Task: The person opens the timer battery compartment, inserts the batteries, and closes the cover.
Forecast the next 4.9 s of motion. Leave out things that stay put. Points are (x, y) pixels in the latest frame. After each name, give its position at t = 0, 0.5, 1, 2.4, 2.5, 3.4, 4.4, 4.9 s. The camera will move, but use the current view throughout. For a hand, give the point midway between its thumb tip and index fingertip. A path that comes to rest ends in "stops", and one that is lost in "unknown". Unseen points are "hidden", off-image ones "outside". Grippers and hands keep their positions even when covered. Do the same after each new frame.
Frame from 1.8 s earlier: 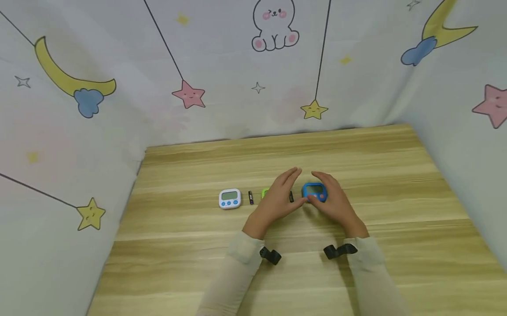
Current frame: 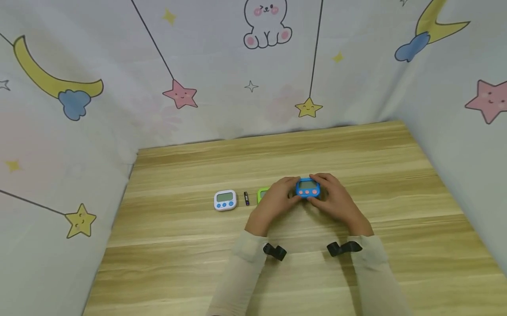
blue digital timer: (307, 188) (304, 182) (297, 178) (293, 174) (293, 174) (292, 174) (294, 177) (293, 179)
left hand: (296, 186) (290, 180) (285, 177) (282, 174) (282, 175) (283, 176) (291, 175) (290, 176)
right hand: (304, 187) (300, 181) (294, 177) (293, 173) (293, 174) (292, 174) (292, 180) (291, 180)

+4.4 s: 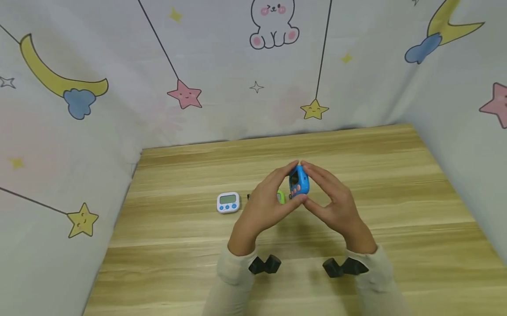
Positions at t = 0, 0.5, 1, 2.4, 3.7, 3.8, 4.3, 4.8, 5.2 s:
blue digital timer: (299, 181) (299, 183) (299, 181) (309, 175) (310, 181) (309, 181) (303, 187) (291, 194) (292, 195)
blue battery cover: hidden hidden (305, 173) (318, 180) (323, 179) (321, 179) (313, 185) (300, 191) (300, 192)
left hand: (297, 179) (296, 180) (291, 180) (295, 177) (304, 176) (302, 174) (297, 177) (283, 186) (285, 187)
right hand: (298, 183) (296, 184) (301, 181) (316, 169) (310, 169) (308, 170) (302, 175) (289, 185) (290, 185)

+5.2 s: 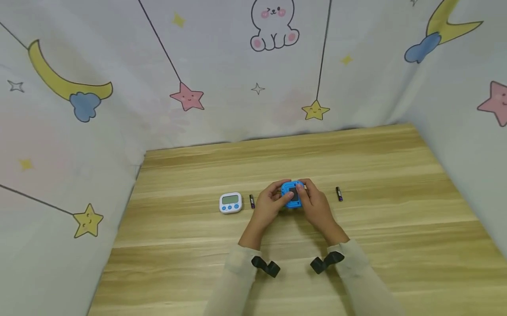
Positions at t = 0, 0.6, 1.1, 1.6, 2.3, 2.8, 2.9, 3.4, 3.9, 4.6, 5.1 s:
blue battery cover: (302, 191) (303, 192) (302, 194) (302, 194) (303, 193) (305, 192) (307, 191) (308, 196) (309, 199) stops
right hand: (291, 184) (292, 184) (297, 186) (297, 187) (297, 187) (301, 184) (303, 183) (304, 189) (306, 193) (307, 192) (319, 186)

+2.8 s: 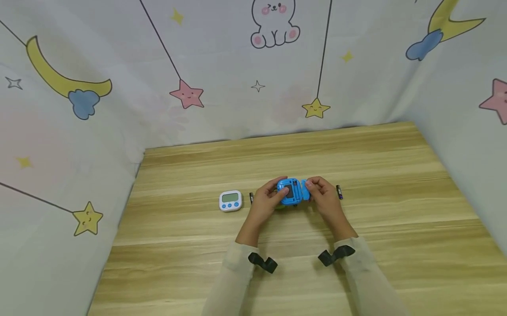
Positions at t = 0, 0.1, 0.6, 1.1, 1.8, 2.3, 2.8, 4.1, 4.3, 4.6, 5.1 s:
blue battery cover: (305, 190) (307, 190) (308, 195) (310, 197) stops
black AAA battery: (340, 192) (340, 192) (340, 192) (340, 192) (340, 192) (340, 192) (340, 192) (335, 196) (334, 195) (331, 193) (313, 190)
right hand: (301, 182) (303, 182) (304, 188) (306, 192) (307, 191) (320, 185) (334, 189) (328, 195) (328, 193) (324, 191) (306, 188)

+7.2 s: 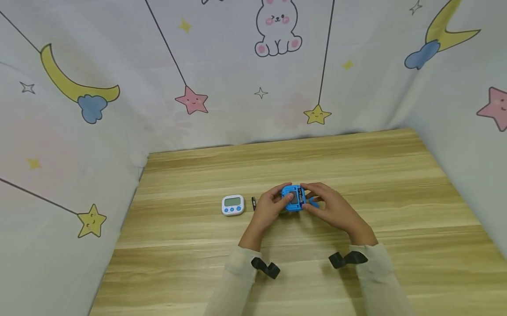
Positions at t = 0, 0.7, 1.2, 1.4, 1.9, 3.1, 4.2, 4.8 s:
blue battery cover: (314, 203) (314, 203) (314, 203) (314, 203) (314, 203) (314, 203) (313, 195) (312, 184)
right hand: (296, 195) (294, 194) (294, 195) (294, 195) (296, 197) (307, 198) (306, 193) (307, 180)

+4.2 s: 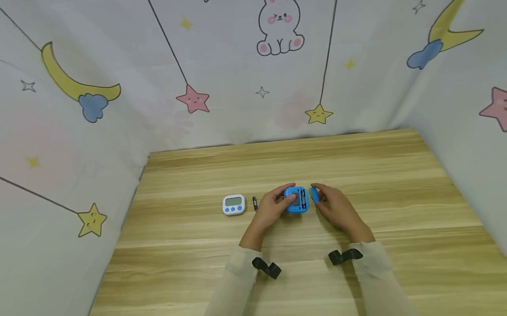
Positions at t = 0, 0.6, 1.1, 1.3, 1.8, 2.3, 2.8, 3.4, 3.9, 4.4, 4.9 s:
blue battery cover: (315, 195) (315, 184) (308, 186) (306, 187) (305, 189) (306, 189) (304, 189) (303, 190) (302, 193) stops
right hand: (308, 193) (309, 180) (302, 183) (301, 184) (299, 186) (301, 185) (299, 185) (299, 186) (298, 188) stops

